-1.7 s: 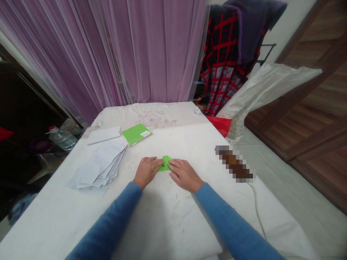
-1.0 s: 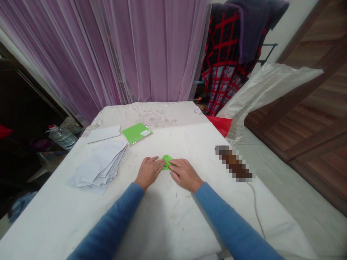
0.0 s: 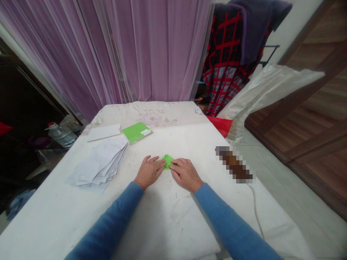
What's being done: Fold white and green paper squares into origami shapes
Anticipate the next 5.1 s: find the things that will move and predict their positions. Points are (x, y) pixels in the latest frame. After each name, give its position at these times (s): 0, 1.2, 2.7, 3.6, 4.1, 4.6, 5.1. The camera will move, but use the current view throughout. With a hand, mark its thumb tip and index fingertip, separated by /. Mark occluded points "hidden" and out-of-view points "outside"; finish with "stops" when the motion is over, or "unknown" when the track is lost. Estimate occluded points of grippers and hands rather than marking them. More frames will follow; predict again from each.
left hand: (163, 168)/(167, 165) (158, 168)/(159, 166) (155, 167)/(160, 160) (161, 172)/(163, 167) (162, 169)/(159, 171) (164, 170)/(163, 168) (160, 168)/(159, 171)

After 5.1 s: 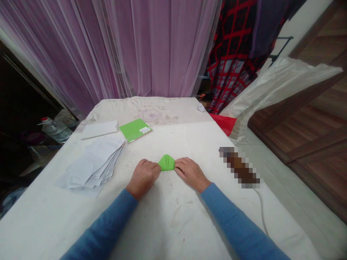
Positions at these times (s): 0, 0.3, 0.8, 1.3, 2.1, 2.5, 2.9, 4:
left hand: (160, 170)/(158, 173) (158, 169)/(156, 172) (157, 169)/(155, 171) (154, 169)/(152, 171) (153, 168)/(151, 170) (150, 166)/(149, 169) (167, 175)/(173, 165) (156, 175)/(157, 175)
right hand: (176, 167)/(174, 169) (176, 167)/(176, 169) (178, 166)/(178, 168) (179, 165)/(178, 168) (180, 164)/(181, 166) (183, 164)/(180, 165) (182, 164)/(181, 164) (172, 168)/(171, 170)

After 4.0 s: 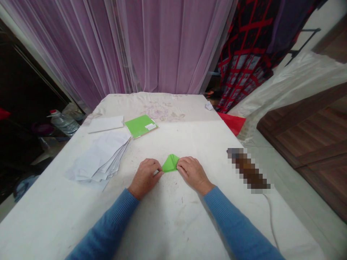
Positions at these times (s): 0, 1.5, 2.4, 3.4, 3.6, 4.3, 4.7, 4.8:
left hand: (161, 172)/(162, 173) (165, 172)/(164, 163) (163, 162)/(164, 158) (163, 162)/(167, 159) (162, 162)/(167, 158) (164, 161)/(167, 157) (158, 165)/(165, 161) (158, 166)/(164, 163)
right hand: (177, 166)/(176, 168) (177, 166)/(172, 165) (172, 164)/(169, 159) (175, 166)/(168, 160) (173, 167)/(167, 163) stops

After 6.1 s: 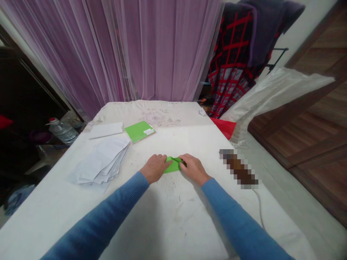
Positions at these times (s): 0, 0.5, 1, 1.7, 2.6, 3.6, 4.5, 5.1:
left hand: (163, 167)/(170, 164) (163, 167)/(171, 160) (162, 168)/(171, 159) (163, 167)/(173, 160) (164, 167)/(175, 162) (168, 170)/(172, 159) (161, 168)/(160, 169) (159, 168)/(159, 170)
right hand: (182, 163)/(177, 161) (181, 161)/(177, 158) (179, 164)/(172, 163) (180, 174)/(176, 162) (186, 173)/(182, 163) (180, 167)/(179, 168) (180, 164)/(181, 166) (183, 164)/(184, 166)

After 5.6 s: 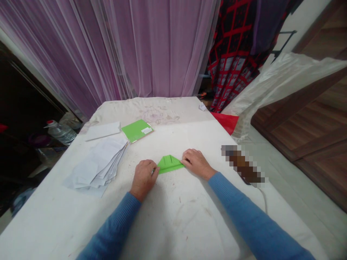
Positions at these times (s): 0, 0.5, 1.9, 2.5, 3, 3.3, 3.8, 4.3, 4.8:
folded green origami paper: (169, 164) (169, 163) (168, 164) (168, 163) (168, 145) (149, 169) (157, 164) (157, 165) (159, 162)
left hand: (158, 168)/(157, 171) (157, 168)/(156, 171) (152, 169)/(157, 169) (152, 171)/(158, 168) (153, 170)/(156, 161) (149, 174)/(150, 162) (150, 175)/(153, 172) (146, 172)/(151, 171) (148, 166)/(152, 166)
right hand: (182, 160)/(185, 163) (181, 159)/(184, 163) (181, 168)/(179, 164) (182, 163)/(182, 165) (175, 147)/(172, 144) (152, 169)/(149, 166) (170, 163)/(163, 160) (169, 169)/(165, 167) (171, 164)/(168, 166)

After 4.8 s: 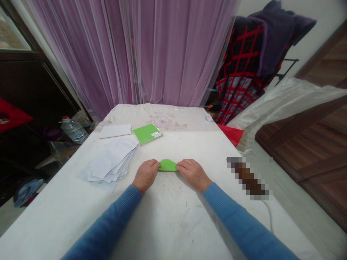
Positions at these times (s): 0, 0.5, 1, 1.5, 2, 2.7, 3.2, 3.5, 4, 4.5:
folded green origami paper: (168, 165) (167, 170) (166, 169) (166, 169) (167, 169) (166, 169) (164, 170) (164, 169) (165, 167) (175, 159)
left hand: (156, 168)/(160, 168) (156, 176)/(156, 177) (153, 175)/(151, 177) (152, 173)/(151, 177) (152, 174)/(158, 173) (148, 177)/(161, 175) (145, 178)/(154, 177) (152, 175)/(153, 176) (151, 174)/(156, 165) (174, 161)/(174, 157)
right hand: (179, 168)/(176, 170) (180, 173)/(176, 174) (181, 170)/(181, 173) (181, 170)/(181, 173) (180, 170)/(175, 168) (181, 180)/(177, 172) (181, 176)/(178, 171) (178, 173)/(178, 170) (177, 170)/(177, 168) (182, 160)/(183, 153)

